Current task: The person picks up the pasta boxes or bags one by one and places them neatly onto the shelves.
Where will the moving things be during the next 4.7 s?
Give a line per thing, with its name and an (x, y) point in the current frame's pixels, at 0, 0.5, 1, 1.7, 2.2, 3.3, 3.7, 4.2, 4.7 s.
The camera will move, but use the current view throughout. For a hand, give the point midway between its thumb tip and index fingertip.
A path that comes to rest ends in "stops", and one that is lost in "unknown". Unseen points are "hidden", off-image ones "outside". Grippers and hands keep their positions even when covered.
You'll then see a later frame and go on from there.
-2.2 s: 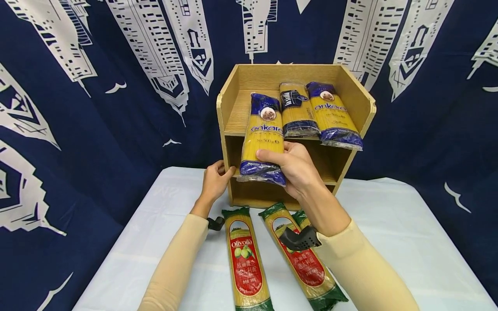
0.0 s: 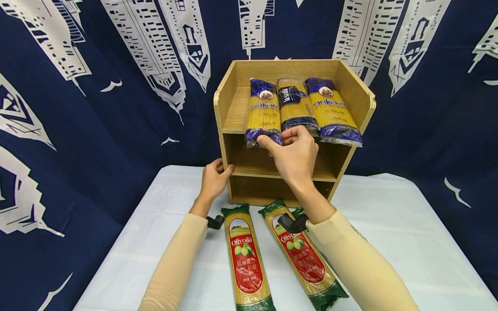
green and red Olivoila spaghetti bag: (300, 213) (300, 213) (300, 213) (300, 213) (300, 213) (336, 250) stops
right hand: (276, 137) (276, 134) (278, 134) (290, 180) (321, 216) (360, 273) stops

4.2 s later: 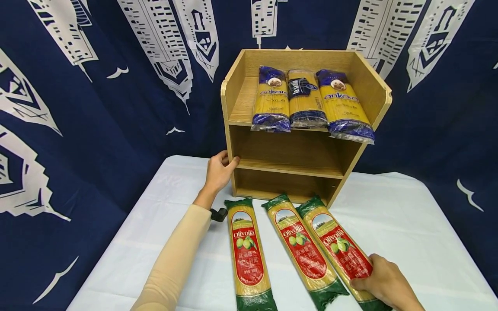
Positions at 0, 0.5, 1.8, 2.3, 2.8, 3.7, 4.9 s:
green and red Olivoila spaghetti bag: (342, 251) (343, 251) hidden (349, 243) (343, 224) (336, 208) (330, 180)

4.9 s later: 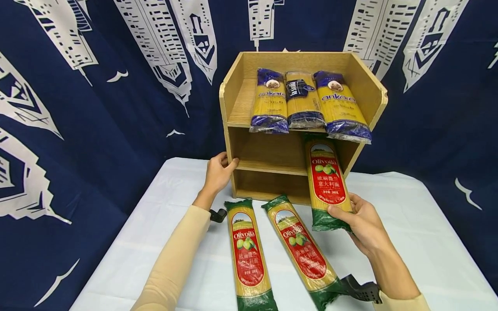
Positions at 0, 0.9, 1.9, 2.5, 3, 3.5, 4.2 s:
green and red Olivoila spaghetti bag: (328, 180) (325, 167) (325, 164) (324, 161) (323, 152) stops
right hand: (338, 199) (339, 191) (339, 212) (325, 202) (321, 189) (322, 191) (325, 219)

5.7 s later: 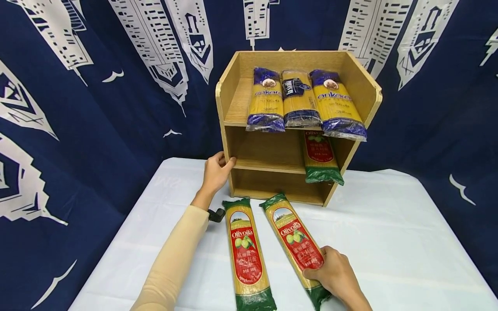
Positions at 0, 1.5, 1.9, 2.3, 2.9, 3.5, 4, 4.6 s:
green and red Olivoila spaghetti bag: (298, 246) (297, 254) (297, 251) (299, 240) (292, 214) (290, 189) (289, 184) (286, 181)
right hand: (316, 265) (305, 274) (306, 272) (306, 257) (294, 228) (293, 199) (293, 204) (298, 209)

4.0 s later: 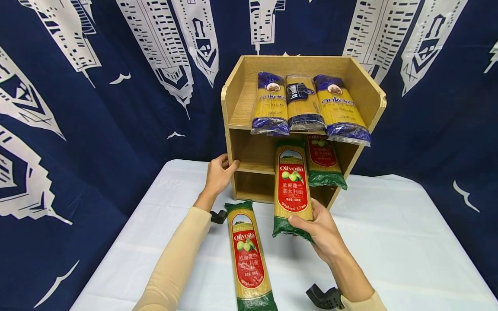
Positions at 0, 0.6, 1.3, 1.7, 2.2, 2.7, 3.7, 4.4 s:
green and red Olivoila spaghetti bag: (293, 187) (290, 184) (291, 168) (291, 169) (291, 169) (292, 162) (291, 151) (291, 150)
right hand: (296, 207) (301, 212) (304, 196) (310, 210) (289, 222) (286, 207) (288, 185) (281, 211)

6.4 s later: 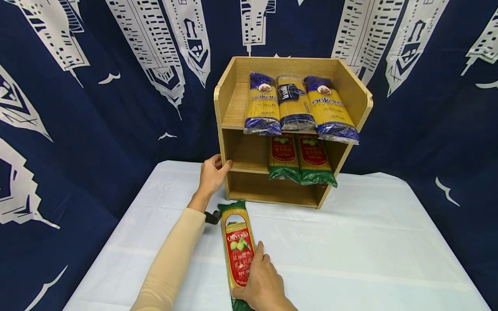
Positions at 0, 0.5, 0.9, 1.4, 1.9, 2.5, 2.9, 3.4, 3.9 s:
green and red Olivoila spaghetti bag: (240, 254) (243, 253) (244, 251) (249, 253) (253, 258) (257, 245) (259, 230) (257, 211) (255, 192)
right hand: (252, 267) (251, 275) (254, 276) (255, 274) (260, 279) (263, 265) (262, 247) (259, 226) (259, 205)

